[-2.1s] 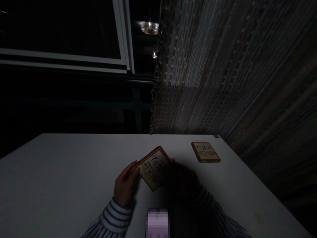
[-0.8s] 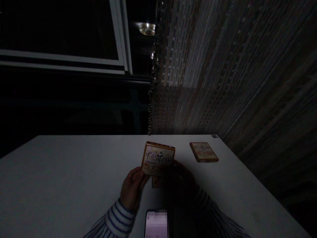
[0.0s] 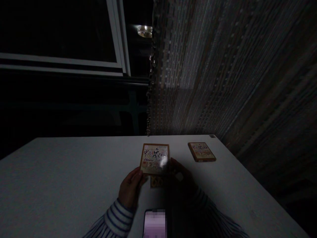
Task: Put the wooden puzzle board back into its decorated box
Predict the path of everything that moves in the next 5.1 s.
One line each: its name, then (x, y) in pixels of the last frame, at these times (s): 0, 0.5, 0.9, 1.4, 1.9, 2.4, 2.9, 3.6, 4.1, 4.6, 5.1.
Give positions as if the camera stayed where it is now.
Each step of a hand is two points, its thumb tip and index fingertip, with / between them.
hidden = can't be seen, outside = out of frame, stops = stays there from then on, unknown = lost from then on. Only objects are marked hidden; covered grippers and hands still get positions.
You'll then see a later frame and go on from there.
decorated Chinese chess box lid: (155, 159) (154, 158) (155, 158) (155, 157) (157, 157) (156, 160) (153, 158) (151, 159) (157, 152) (162, 146) (162, 150)
left hand: (142, 172)/(142, 167) (143, 172)/(141, 164) (144, 172)/(141, 163) (146, 174)/(141, 163) (149, 179)/(144, 165) (143, 178)/(146, 167) (140, 177)/(141, 165) (140, 174)/(139, 165) (143, 165)/(144, 155) (148, 156)/(150, 146) (150, 155)/(151, 146)
right hand: (171, 173)/(169, 159) (171, 174)/(167, 164) (170, 175)/(166, 165) (170, 171)/(168, 159) (171, 168)/(167, 161) (171, 168)/(167, 162) (176, 166)/(173, 160) (173, 170)/(170, 160) (172, 162)/(168, 153) (177, 155)/(173, 148) (176, 153)/(173, 148)

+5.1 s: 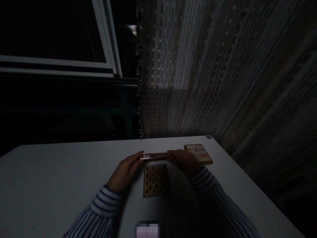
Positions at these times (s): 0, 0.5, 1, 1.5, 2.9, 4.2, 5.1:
decorated Chinese chess box lid: (155, 156) (156, 159) (156, 160) (156, 160) (156, 162) (156, 165) (156, 170)
left hand: (142, 162)/(144, 152) (142, 164)/(145, 155) (143, 165)/(145, 155) (143, 165)/(146, 157) (143, 166)/(146, 159) (142, 171)/(145, 161) (143, 177)/(146, 168)
right hand: (170, 159)/(167, 152) (169, 160)/(167, 156) (171, 161)/(168, 158) (171, 164)/(168, 160) (170, 164)/(167, 160) (170, 168)/(167, 160) (171, 174)/(168, 167)

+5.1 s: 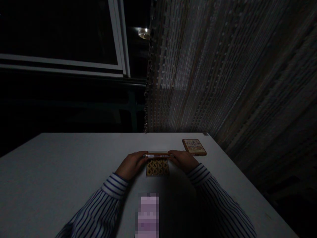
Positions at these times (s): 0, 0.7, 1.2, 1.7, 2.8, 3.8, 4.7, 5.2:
decorated Chinese chess box lid: (158, 155) (158, 156) (158, 156) (158, 157) (158, 159) (157, 161) stops
left hand: (147, 159)/(149, 153) (147, 161)/(150, 154) (146, 164)/(150, 157) (147, 166)/(151, 159) (147, 170)/(151, 162) (146, 173)/(150, 165) (146, 175)/(149, 169) (146, 176)/(149, 169)
right hand: (170, 158)/(167, 154) (171, 160)/(168, 155) (171, 162)/(168, 158) (171, 165)/(168, 160) (172, 170)/(169, 165) (172, 172)/(169, 166) (172, 173)/(169, 168) (172, 173)/(169, 169)

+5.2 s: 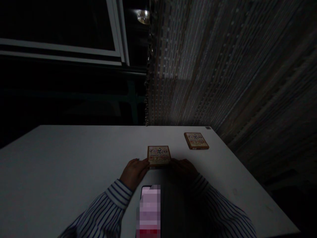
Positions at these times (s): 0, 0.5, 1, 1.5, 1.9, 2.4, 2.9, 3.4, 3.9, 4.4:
left hand: (147, 169)/(151, 163) (148, 169)/(150, 164) (148, 170)/(150, 164) (150, 171)/(152, 160) (150, 171)/(152, 162) (150, 171)/(151, 163) (150, 170)/(152, 162) (150, 170)/(152, 162) (150, 170)/(152, 162) (158, 158)/(158, 147)
right hand: (174, 167)/(170, 162) (174, 167)/(170, 163) (173, 168)/(170, 164) (173, 168)/(170, 163) (172, 168)/(169, 163) (173, 169)/(169, 163) (170, 170)/(166, 163) stops

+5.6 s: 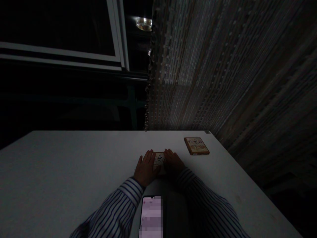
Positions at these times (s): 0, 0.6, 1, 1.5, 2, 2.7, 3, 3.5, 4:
left hand: (159, 166)/(156, 154) (152, 164)/(153, 157) (151, 165)/(152, 161) (149, 165)/(151, 163) (148, 164)/(149, 161) (150, 164)/(147, 160) (152, 162)/(152, 158) stops
right hand: (165, 163)/(163, 154) (165, 166)/(163, 157) (169, 162)/(166, 158) (169, 164)/(168, 160) (169, 165)/(168, 162) (170, 165)/(168, 160) (170, 165)/(168, 160) (170, 164)/(168, 160) (170, 161)/(168, 157)

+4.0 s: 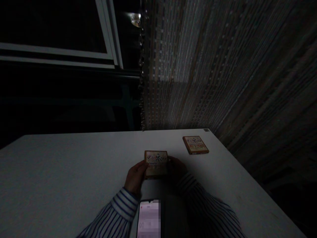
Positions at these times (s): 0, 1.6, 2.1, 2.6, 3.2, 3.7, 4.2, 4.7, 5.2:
decorated Chinese chess box lid: (157, 164) (159, 174) (155, 170) (166, 168) (181, 168) (193, 168) (201, 168) (207, 168) (206, 166)
left hand: (149, 163)/(152, 159) (149, 161)/(153, 164) (145, 157)/(149, 161) unknown

